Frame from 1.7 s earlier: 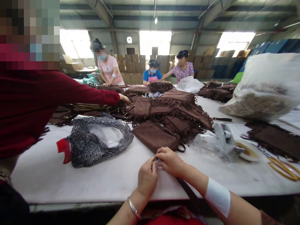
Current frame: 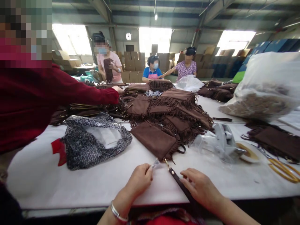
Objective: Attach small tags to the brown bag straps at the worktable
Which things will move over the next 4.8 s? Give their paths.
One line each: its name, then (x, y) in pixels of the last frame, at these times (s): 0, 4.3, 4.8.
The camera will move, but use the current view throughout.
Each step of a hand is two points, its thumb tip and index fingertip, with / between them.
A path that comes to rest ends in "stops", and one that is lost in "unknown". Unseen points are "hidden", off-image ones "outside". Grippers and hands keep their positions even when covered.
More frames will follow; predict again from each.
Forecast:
right hand: (182, 178)/(180, 178) (113, 141)/(114, 143) (114, 141)/(114, 144)

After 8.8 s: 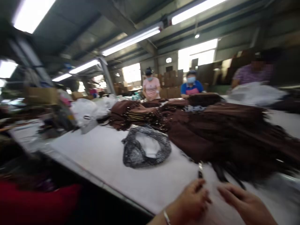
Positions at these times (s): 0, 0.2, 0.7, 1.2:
brown strap with metal clasp: (201, 178) (198, 182) (212, 179) (210, 180)
small clear plastic bag: (217, 203) (232, 214) outside outside
left hand: (203, 183)/(205, 181) (200, 178)/(203, 180) (216, 178)/(214, 175) (218, 181)/(213, 180)
right hand: (219, 191)/(221, 197) (230, 198)/(240, 214) (225, 217)/outside (219, 205)/(220, 211)

